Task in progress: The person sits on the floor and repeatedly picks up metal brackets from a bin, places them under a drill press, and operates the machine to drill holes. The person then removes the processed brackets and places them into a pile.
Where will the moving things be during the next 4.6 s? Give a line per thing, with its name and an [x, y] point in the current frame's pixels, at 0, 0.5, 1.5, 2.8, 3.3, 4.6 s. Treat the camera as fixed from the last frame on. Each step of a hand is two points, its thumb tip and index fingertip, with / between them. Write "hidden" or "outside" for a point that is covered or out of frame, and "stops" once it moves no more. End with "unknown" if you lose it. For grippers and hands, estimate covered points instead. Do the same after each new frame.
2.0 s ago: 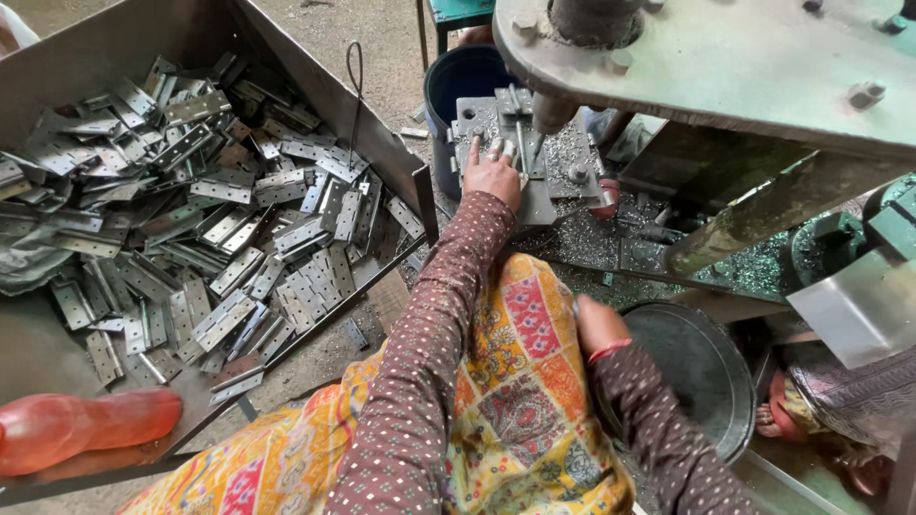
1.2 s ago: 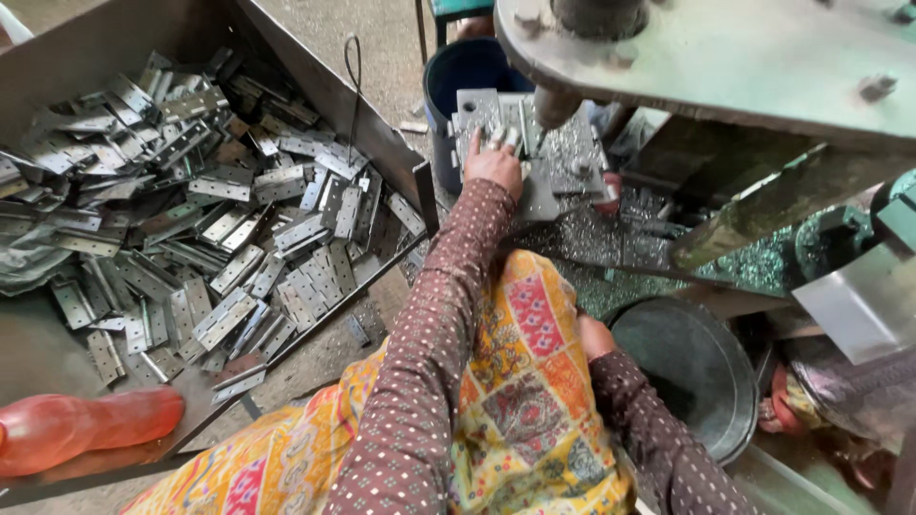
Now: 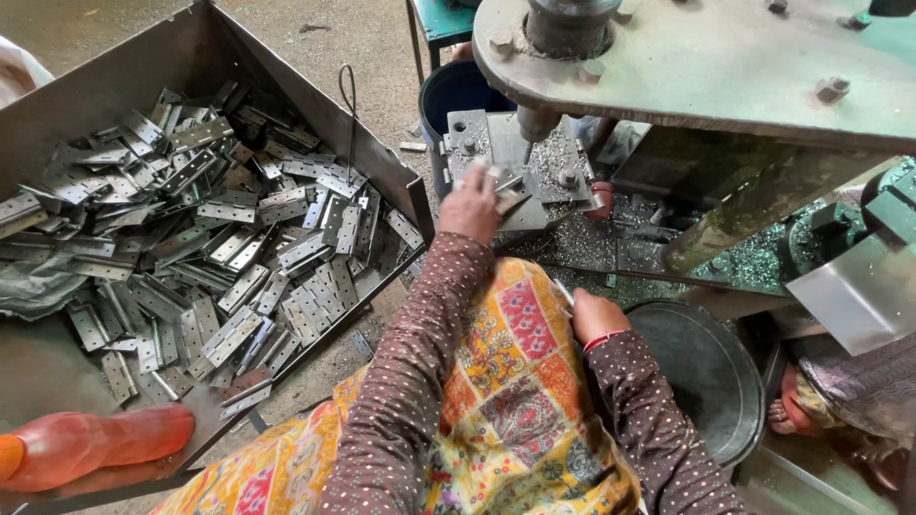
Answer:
steel hinge with holes: [504, 192] [514, 199] [504, 167] [503, 138] stops
steel hinge with holes: [306, 310] [306, 310] [306, 310] [306, 310] [297, 286] [513, 205]
left hand: [486, 202]/[486, 182] [505, 225]/[499, 232] [507, 203]/[499, 209] [425, 218]/[415, 207] [313, 283]/[295, 264] [501, 223]/[509, 199]
right hand: [579, 305]/[581, 306] [579, 308]/[580, 306] [554, 334]/[559, 327] [568, 304]/[577, 302] [569, 298]/[579, 294] [573, 309]/[577, 309]

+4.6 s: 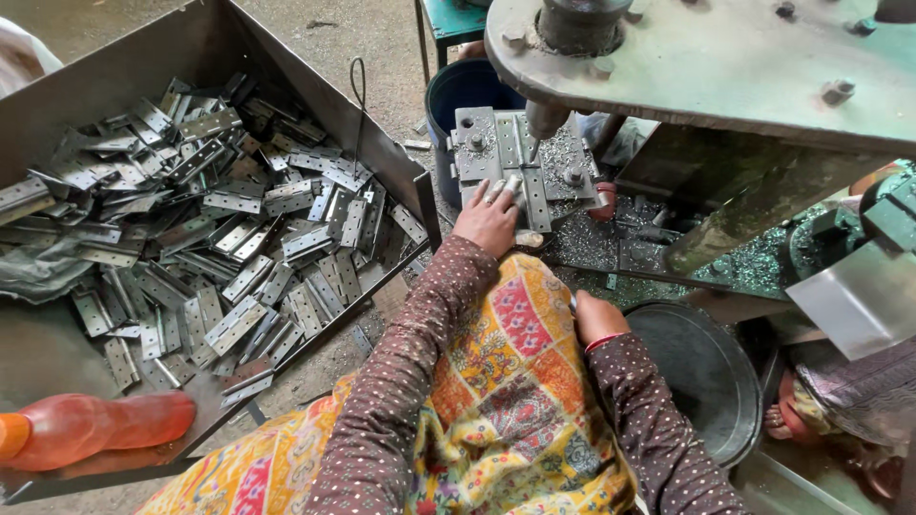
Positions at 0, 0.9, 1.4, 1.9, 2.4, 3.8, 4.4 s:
steel hinge with holes: [515, 139] [512, 131] [511, 115] hidden hidden hidden hidden
steel hinge with holes: [524, 200] [518, 182] [517, 166] [512, 150] [515, 138] [498, 198] [520, 194]
left hand: [510, 220]/[518, 196] [511, 203]/[511, 199] [513, 199]/[504, 211] [518, 195]/[509, 203] [512, 180]/[508, 186] [497, 224]/[476, 207] [509, 208]/[503, 217]
right hand: [578, 308]/[582, 309] [566, 320]/[574, 314] [567, 320]/[573, 316] [573, 308]/[568, 320] [566, 332]/[570, 328] [576, 309]/[581, 309] [578, 314]/[582, 315]

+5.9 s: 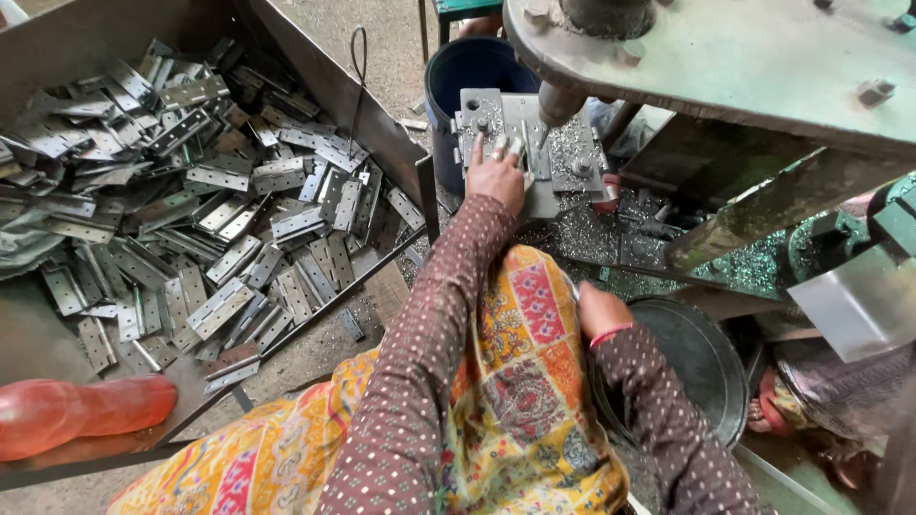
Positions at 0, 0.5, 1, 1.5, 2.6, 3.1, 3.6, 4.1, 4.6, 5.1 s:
steel hinge with holes: [524, 152] [519, 132] [523, 120] [523, 120] [523, 120] [523, 120] [523, 113] [524, 107] [522, 116] [521, 102]
steel hinge with holes: hidden hidden hidden [303, 260] [330, 214] [530, 185] [529, 170] [529, 166] [528, 170] [527, 155]
left hand: [517, 185]/[515, 190] [520, 180]/[506, 191] [512, 184]/[509, 176] [312, 256]/[295, 239] [335, 226]/[317, 201] [518, 201]/[515, 181] [520, 194]/[513, 204] [516, 198]/[512, 202] [515, 197]/[511, 199] [517, 183]/[514, 189]
right hand: [580, 299]/[584, 303] [572, 292]/[578, 296] [563, 308]/[568, 307] [579, 283]/[583, 284] [574, 301]/[580, 298] [580, 302]/[582, 299] [578, 302]/[581, 304] [580, 294]/[585, 301] [574, 305]/[575, 309] [581, 299]/[585, 304]

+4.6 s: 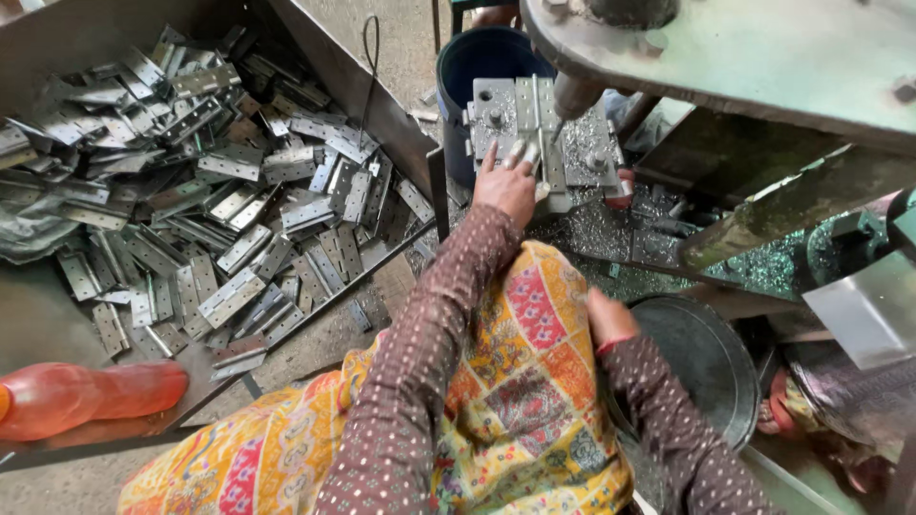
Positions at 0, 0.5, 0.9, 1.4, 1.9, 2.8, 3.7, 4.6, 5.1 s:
steel hinge with holes: [541, 160] [540, 145] [537, 120] [542, 108] [548, 184] [528, 168] [551, 180] [543, 170] [536, 142]
left hand: [527, 187]/[522, 190] [529, 173]/[526, 180] [526, 168]/[521, 171] [532, 149]/[528, 156] [527, 203]/[546, 179] [531, 198]/[509, 165] [546, 196]/[532, 193] [547, 186]/[522, 201] [537, 174]/[528, 185]
right hand: [583, 300]/[583, 304] [590, 293]/[594, 299] [570, 309]/[574, 312] [565, 319]/[565, 320] [587, 292]/[595, 287] [584, 295]/[594, 292] [594, 292]/[596, 290] [594, 292]/[581, 313] [593, 285]/[579, 305]

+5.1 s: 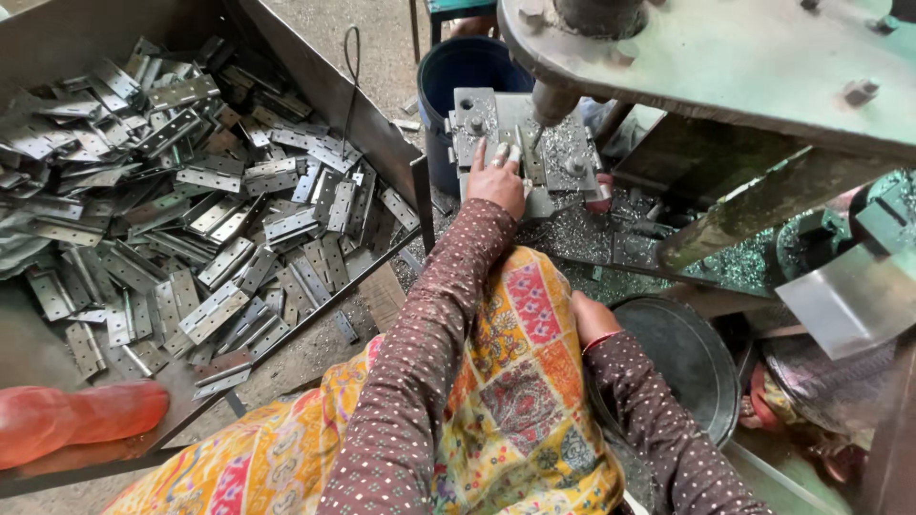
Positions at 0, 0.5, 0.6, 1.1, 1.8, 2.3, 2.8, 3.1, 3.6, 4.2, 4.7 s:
steel hinge with holes: [520, 154] [525, 156] [528, 154] [520, 141] [522, 120] [522, 120] [522, 120] [522, 120] [522, 120] [522, 120] [523, 111]
steel hinge with holes: hidden hidden hidden hidden hidden hidden [295, 265] [310, 259] [475, 162] [527, 175] [529, 168]
drill press lever handle: hidden hidden hidden hidden [590, 288] hidden hidden hidden hidden [572, 293] hidden
left hand: [520, 185]/[512, 196] [523, 187]/[516, 196] [518, 187]/[513, 195] [523, 181]/[509, 195] [436, 204]/[423, 195] [312, 250]/[301, 240] [281, 245]/[280, 235] [302, 253]/[306, 244] [443, 140]/[435, 131] [513, 207]/[511, 210] [518, 202]/[512, 202]
right hand: [578, 292]/[566, 312] [558, 319]/[562, 316] [574, 307]/[579, 306] [582, 292]/[573, 315] [577, 293]/[586, 284] [581, 289]/[590, 280] [583, 285]/[590, 280] [582, 285]/[587, 283] [577, 297]/[581, 298] [579, 300]/[583, 298] [559, 320]/[563, 305]

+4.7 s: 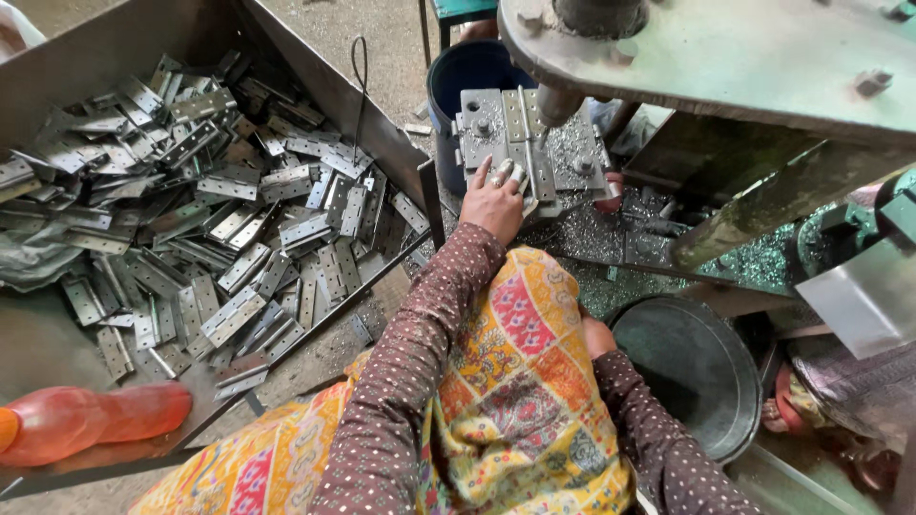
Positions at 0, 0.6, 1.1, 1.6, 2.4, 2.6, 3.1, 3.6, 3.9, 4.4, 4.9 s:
steel hinge with holes: [530, 172] [527, 167] [520, 145] [522, 125] [533, 208] [514, 190] [501, 194] [526, 182] [528, 179] [525, 157] [521, 138]
left hand: [519, 206]/[514, 206] [525, 191]/[514, 194] [515, 185]/[509, 190] [517, 167]/[511, 174] [527, 205]/[534, 193] [532, 176]/[530, 171] [505, 227]/[505, 225] [519, 202]/[513, 210] [518, 203]/[514, 209] [514, 196]/[509, 207] [518, 183]/[512, 186]
right hand: [565, 323]/[569, 308] [572, 312]/[575, 315] [564, 321]/[568, 316] [563, 325]/[567, 323] [583, 299]/[586, 297] [583, 302]/[587, 299] [584, 300]/[587, 301] [575, 310]/[582, 309] [562, 320]/[564, 306] [564, 320]/[569, 317] [566, 321]/[571, 328]

